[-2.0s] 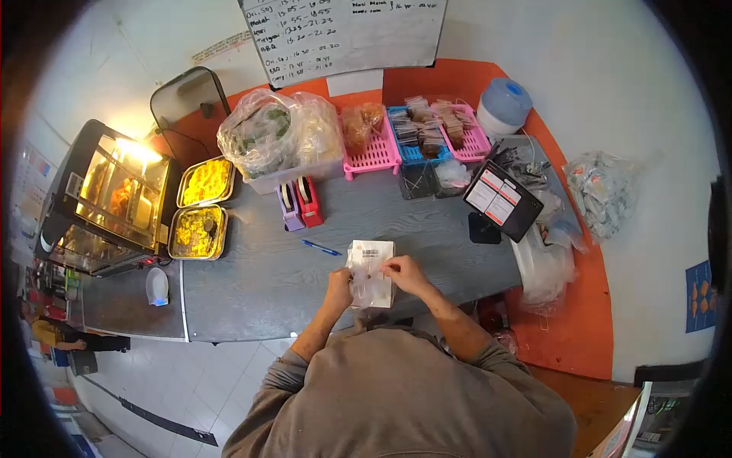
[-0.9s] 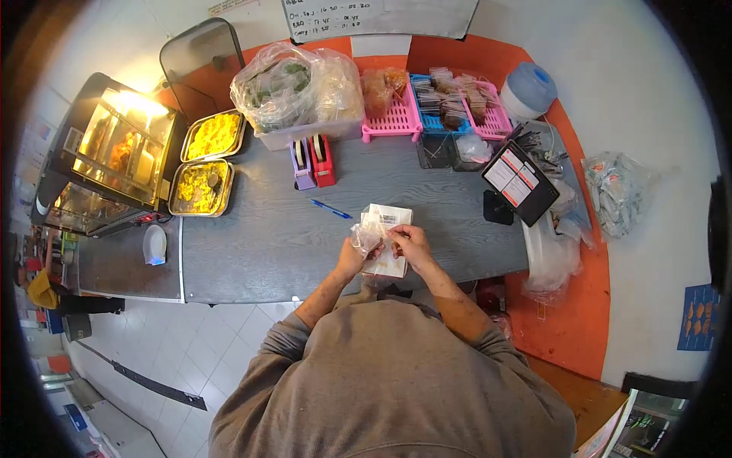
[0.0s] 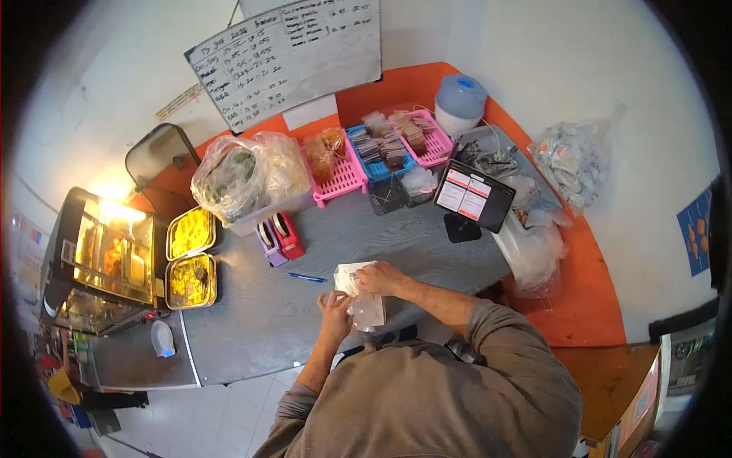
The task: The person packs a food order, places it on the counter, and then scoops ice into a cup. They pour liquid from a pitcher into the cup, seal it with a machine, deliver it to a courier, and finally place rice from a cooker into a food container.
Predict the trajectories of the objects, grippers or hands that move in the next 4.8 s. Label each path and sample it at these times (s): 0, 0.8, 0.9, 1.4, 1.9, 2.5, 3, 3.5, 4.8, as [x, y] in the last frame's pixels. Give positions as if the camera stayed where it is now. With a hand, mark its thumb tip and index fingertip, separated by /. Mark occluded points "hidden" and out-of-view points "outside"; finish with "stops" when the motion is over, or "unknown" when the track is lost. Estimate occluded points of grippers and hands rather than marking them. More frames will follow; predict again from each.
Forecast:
printed paper receipt: hidden hidden hidden hidden hidden [588, 455] [360, 295] [350, 285] [367, 287]
left hand: [348, 312]/[354, 299] [343, 318]/[327, 312] [333, 316]/[316, 310] [381, 324]/[371, 307] [507, 387]/[510, 375] [492, 380]/[497, 370] [362, 329]/[364, 315] [376, 318]/[367, 275] unknown
right hand: [359, 284]/[364, 279] [458, 232]/[469, 232] [460, 233]/[471, 233] [521, 370]/[520, 368] unknown

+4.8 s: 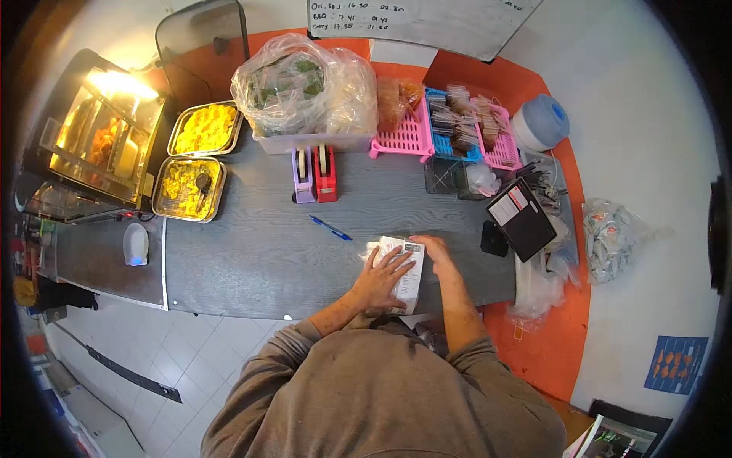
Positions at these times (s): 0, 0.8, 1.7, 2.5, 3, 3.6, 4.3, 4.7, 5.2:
white food box in clear plastic bag: [393, 271] [393, 271] [393, 271] [478, 383] outside outside hidden hidden hidden
printed paper receipt: [411, 276] [398, 254] [414, 279] [528, 420] hidden hidden hidden hidden hidden
right hand: [415, 237]/[414, 235] [324, 192]/[323, 191] [398, 313]/[393, 320] [476, 397]/[504, 385] outside outside [281, 443]/[279, 417] [135, 364]/[134, 346] [95, 400]/[94, 396]

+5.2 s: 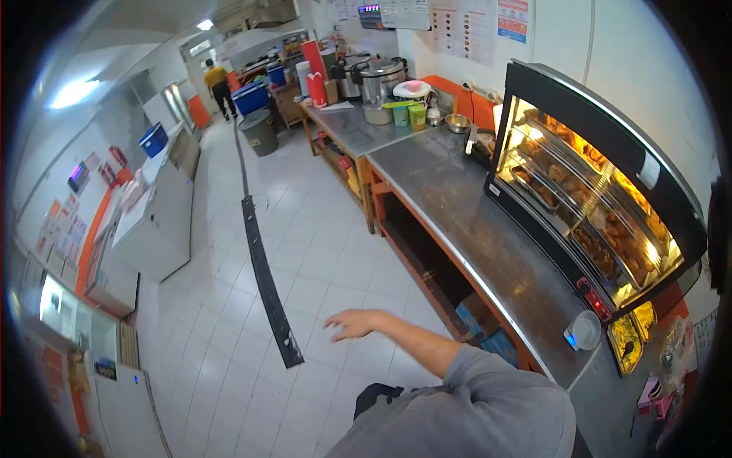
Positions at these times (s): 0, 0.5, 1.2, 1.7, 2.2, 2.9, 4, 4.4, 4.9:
small clear plastic tub: hidden hidden [483, 136] [503, 141] [500, 143] [500, 143] [500, 143] hidden hidden
piece of fried chicken: hidden hidden hidden hidden hidden hidden hidden [457, 92] [299, 71]
left hand: [315, 418]/[311, 416] [299, 303]/[299, 305] [359, 197]/[357, 200] [347, 201]/[344, 206] [341, 195]/[338, 199] [334, 204]/[330, 210] [332, 206]/[329, 212] [325, 212]/[322, 218] [288, 216]/[287, 221]
right hand: [336, 340]/[330, 326] [363, 238]/[365, 236] [486, 134]/[488, 132] [500, 139]/[505, 137] [495, 146]/[497, 147] [495, 134]/[498, 136] [504, 144]/[506, 147] [457, 94]/[459, 96] [300, 71]/[298, 71]

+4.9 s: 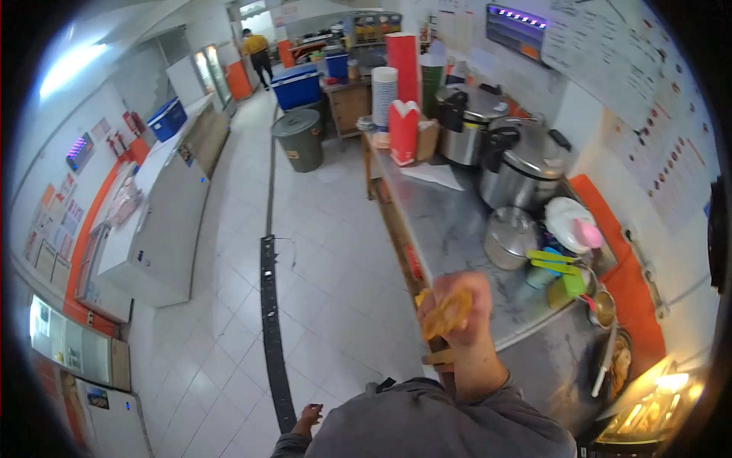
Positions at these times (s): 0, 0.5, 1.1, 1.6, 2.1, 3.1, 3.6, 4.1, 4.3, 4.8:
piece of fried chicken: [446, 314] [262, 144] hidden hidden hidden hidden hidden hidden hidden hidden
white paper sheet: hidden hidden [332, 174] [332, 174] [332, 174] [332, 174] [332, 174] [342, 148] [345, 117] [339, 85]
left hand: [325, 404]/[321, 404] [313, 308]/[313, 311] [274, 246]/[274, 251] [291, 135]/[292, 138] [297, 146]/[298, 148] [335, 142]/[335, 148] [339, 170]/[337, 177] [340, 152]/[341, 156] [345, 122]/[342, 124] [339, 86]/[340, 89]
right hand: [455, 330]/[442, 298] [274, 146]/[268, 131] [294, 97]/[293, 99] [331, 134]/[341, 140] [338, 104]/[340, 110] [323, 90]/[321, 90] [325, 93]/[321, 91] [328, 94]/[322, 93] [333, 92]/[325, 94] [338, 78]/[336, 80]

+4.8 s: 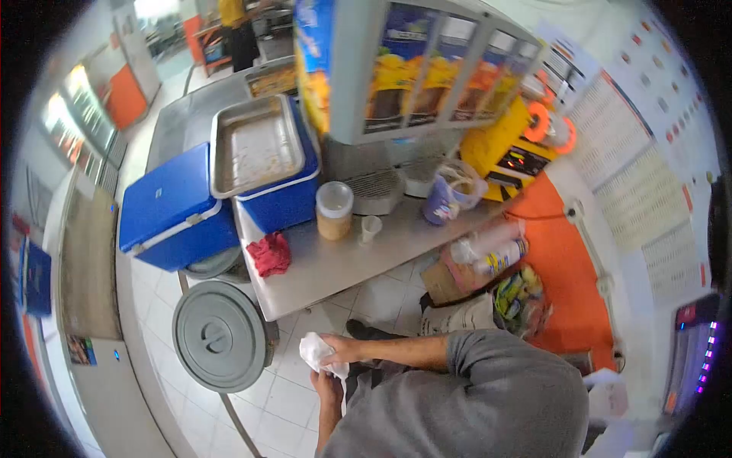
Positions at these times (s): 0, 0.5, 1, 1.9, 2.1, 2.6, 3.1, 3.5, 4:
white paper sheet: [321, 354] [476, 279] [469, 214] hidden hidden hidden hidden hidden hidden
clear plastic cup: hidden hidden hidden hidden hidden [346, 174] [296, 287] outside [219, 441]
left hand: [325, 364]/[324, 356] [424, 328]/[421, 312] [440, 276]/[433, 268] [350, 218]/[315, 208] [359, 205]/[324, 194] [351, 211]/[314, 195] [321, 294]/[287, 296] outside [249, 447]/[202, 434]
right hand: [322, 362]/[312, 350] [477, 269]/[472, 268] [469, 207]/[470, 199] [465, 168]/[464, 161] [367, 211]/[358, 199] [350, 197]/[348, 196] [306, 280]/[308, 287] outside [223, 450]/[227, 447]

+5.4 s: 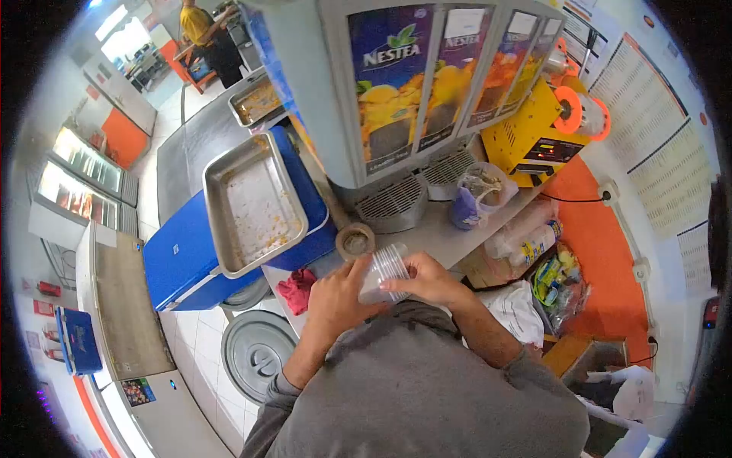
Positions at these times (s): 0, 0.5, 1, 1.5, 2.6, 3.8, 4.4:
stack of clear plastic cups: [388, 273] [369, 288] [355, 333] [319, 374] [322, 346] hidden hidden
clear plastic cup: [372, 284] [325, 324] [321, 375] [332, 389] outside outside outside
left hand: [384, 305]/[368, 255] [337, 358]/[333, 292] [296, 399]/[341, 358] [323, 397]/[341, 346] outside outside outside
right hand: [385, 284]/[382, 281] [378, 300]/[373, 298] [360, 352]/[361, 350] [339, 407]/[336, 381] [292, 380]/[295, 372] outside outside

